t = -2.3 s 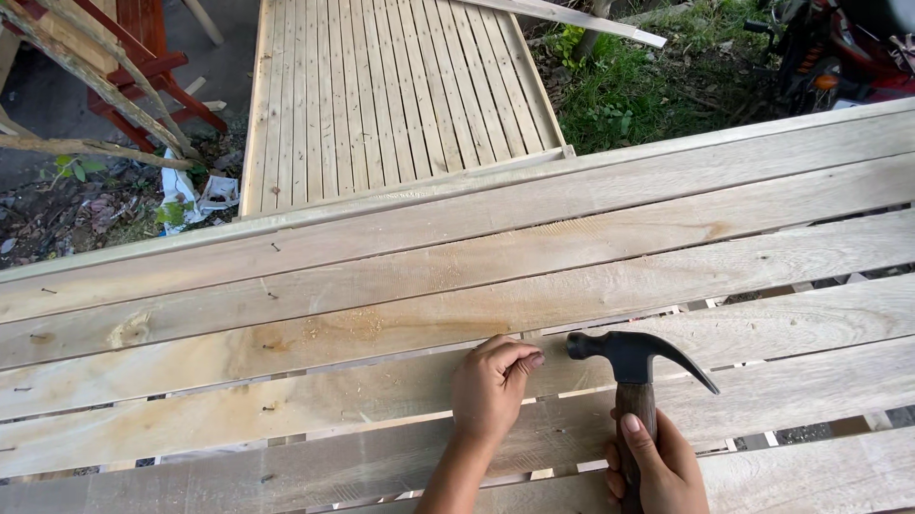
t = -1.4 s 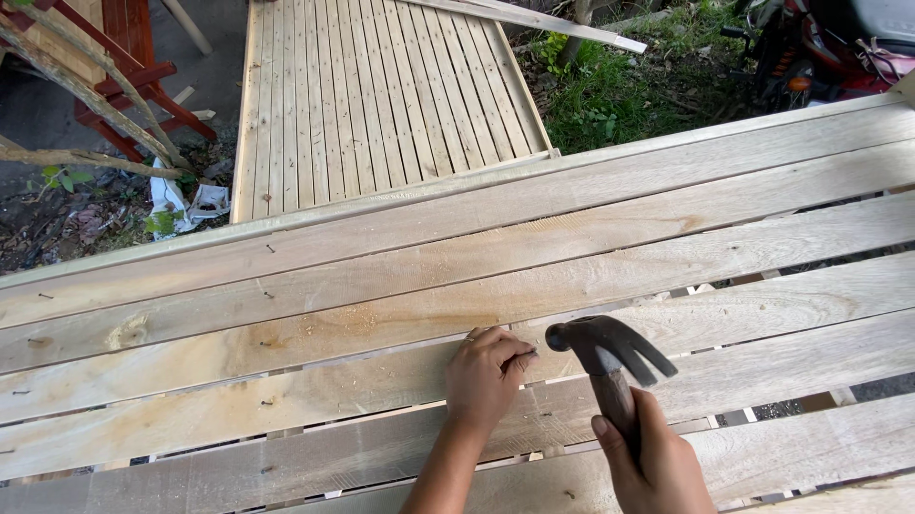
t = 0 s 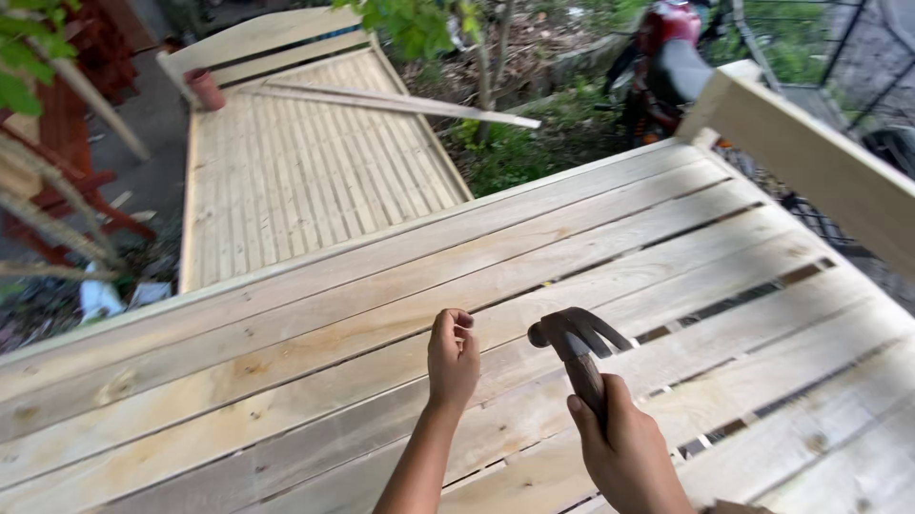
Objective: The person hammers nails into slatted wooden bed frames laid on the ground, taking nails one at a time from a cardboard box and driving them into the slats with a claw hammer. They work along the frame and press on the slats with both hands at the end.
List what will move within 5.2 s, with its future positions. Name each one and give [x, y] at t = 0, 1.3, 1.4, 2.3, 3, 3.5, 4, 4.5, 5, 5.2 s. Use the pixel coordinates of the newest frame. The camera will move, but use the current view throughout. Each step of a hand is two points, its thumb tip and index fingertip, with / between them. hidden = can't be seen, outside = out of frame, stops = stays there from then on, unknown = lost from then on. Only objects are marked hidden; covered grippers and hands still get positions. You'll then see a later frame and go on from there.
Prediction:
claw hammer: [579, 363] outside outside [558, 382] [511, 296] [508, 291] stops
pale wooden slat: [393, 364] [393, 364] [393, 364] [393, 364] [390, 341] [391, 350] [390, 352] [390, 343] stops
left hand: [468, 330]/[469, 321] outside outside [538, 432]/[534, 433] [432, 310]/[427, 299] [431, 301]/[426, 292] [431, 301]/[431, 299] [433, 299]/[430, 295] [432, 321]/[429, 312] [433, 315]/[432, 311]
right hand: [578, 401]/[594, 397] outside outside [533, 436]/[546, 413] [492, 318]/[495, 315] [498, 320]/[495, 312] [492, 318]/[490, 312] stops

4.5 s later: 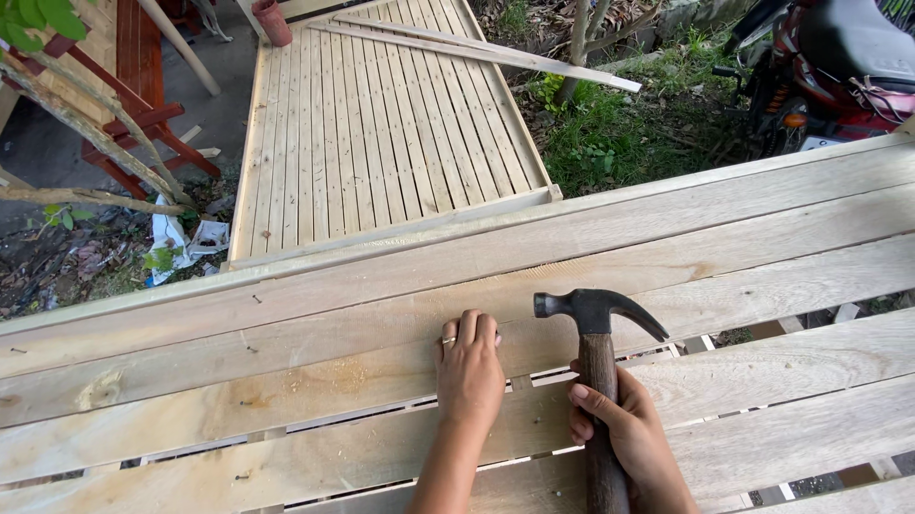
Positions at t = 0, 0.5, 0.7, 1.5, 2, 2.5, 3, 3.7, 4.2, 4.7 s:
claw hammer: [596, 348] [604, 348] [597, 348] [591, 350] [556, 373] [577, 380] [629, 376] [551, 369] [567, 371] outside
left hand: [493, 339]/[491, 331] [488, 367]/[485, 351] [490, 365]/[491, 357] [514, 345]/[514, 345] [514, 355]/[493, 322] [465, 350]/[457, 312] [471, 338]/[474, 314] [516, 358]/[512, 351] [463, 344]/[466, 304] outside
right hand: [576, 386]/[571, 371] [579, 383]/[576, 366] [573, 388]/[572, 369] [566, 393]/[568, 375] [550, 412]/[571, 387] [562, 423]/[589, 394] [606, 417]/[618, 420] [541, 405]/[568, 405] [555, 405]/[586, 416] outside

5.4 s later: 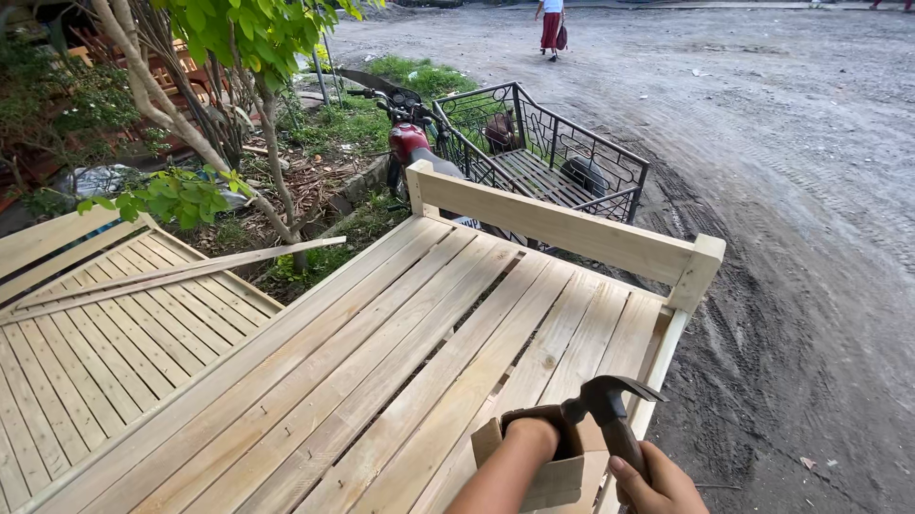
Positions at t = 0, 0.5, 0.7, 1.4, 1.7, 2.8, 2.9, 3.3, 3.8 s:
claw hammer: [615, 425] [597, 426] [591, 415] [542, 386] [434, 390] [321, 377] [320, 378] [316, 378] [304, 378]
small metal nail: hidden hidden hidden [498, 424] [360, 426] [243, 390] [246, 390] stops
left hand: [546, 452]/[551, 446] [541, 447]/[547, 437] [545, 446]/[547, 437] [509, 418]/[506, 416] [367, 418]/[366, 417] [246, 385]/[243, 389] [248, 387]/[245, 391] [249, 388]/[247, 391] [252, 392]/[237, 380]
right hand: [609, 456]/[618, 459] [590, 455]/[598, 460] [583, 444]/[590, 452] [532, 407]/[534, 420] [430, 412]/[437, 425] [320, 386]/[322, 399] [320, 386]/[321, 399] [317, 389]/[318, 400] [299, 391]/[308, 402]

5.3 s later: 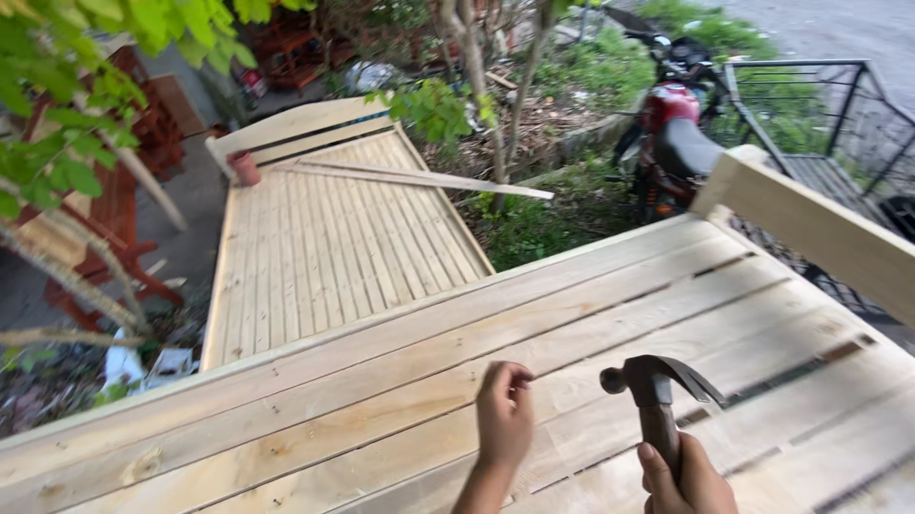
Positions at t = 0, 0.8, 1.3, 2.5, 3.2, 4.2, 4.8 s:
claw hammer: [655, 411] outside outside [538, 397] [510, 337] [501, 332] [468, 321]
small metal nail: hidden hidden hidden [461, 452] [440, 307] [442, 311] [447, 314]
left hand: [521, 385]/[528, 381] outside outside [463, 451]/[466, 447] [441, 307]/[438, 306] [445, 312]/[441, 314] [447, 321]/[433, 302]
right hand: [639, 441]/[652, 443] outside outside [532, 410]/[536, 426] [509, 350]/[501, 356] [496, 346]/[494, 352] [474, 357]/[479, 323]

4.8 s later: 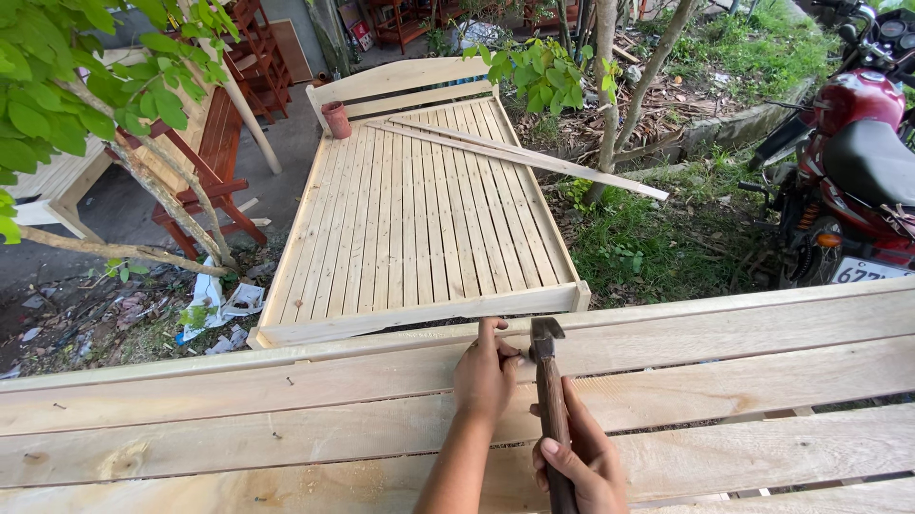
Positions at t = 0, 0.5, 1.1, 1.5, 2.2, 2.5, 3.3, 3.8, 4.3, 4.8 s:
claw hammer: [549, 377] [544, 371] [557, 374] [566, 365] [574, 365] [617, 372] outside hidden outside outside
left hand: [517, 359]/[503, 331] [520, 356]/[503, 328] [483, 362]/[482, 332] [483, 356]/[480, 331] [482, 358]/[480, 332] [508, 442]/[489, 400] [522, 460]/[493, 414] outside outside outside
right hand: [549, 441]/[564, 381] [549, 450]/[556, 377] [563, 454]/[565, 374] [573, 452]/[569, 370] [588, 452]/[585, 371] [620, 431]/[605, 373] outside unknown

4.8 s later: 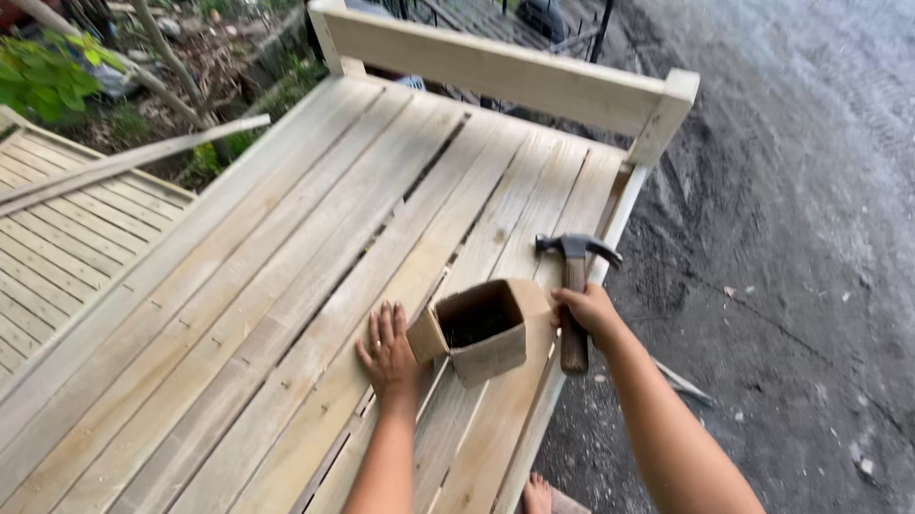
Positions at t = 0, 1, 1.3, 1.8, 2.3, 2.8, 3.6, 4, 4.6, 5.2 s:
claw hammer: [575, 274] [575, 272] [524, 275] [504, 263] [489, 291] hidden hidden hidden hidden hidden
left hand: [412, 339]/[396, 302] [430, 346]/[403, 299] [424, 348]/[402, 301] [412, 352]/[384, 324] [294, 389]/[245, 366] outside unknown
right hand: [552, 291]/[556, 301] [555, 294]/[564, 296] [531, 302]/[535, 287] [523, 307]/[523, 264] [457, 270]/[459, 239] outside outside outside outside unknown

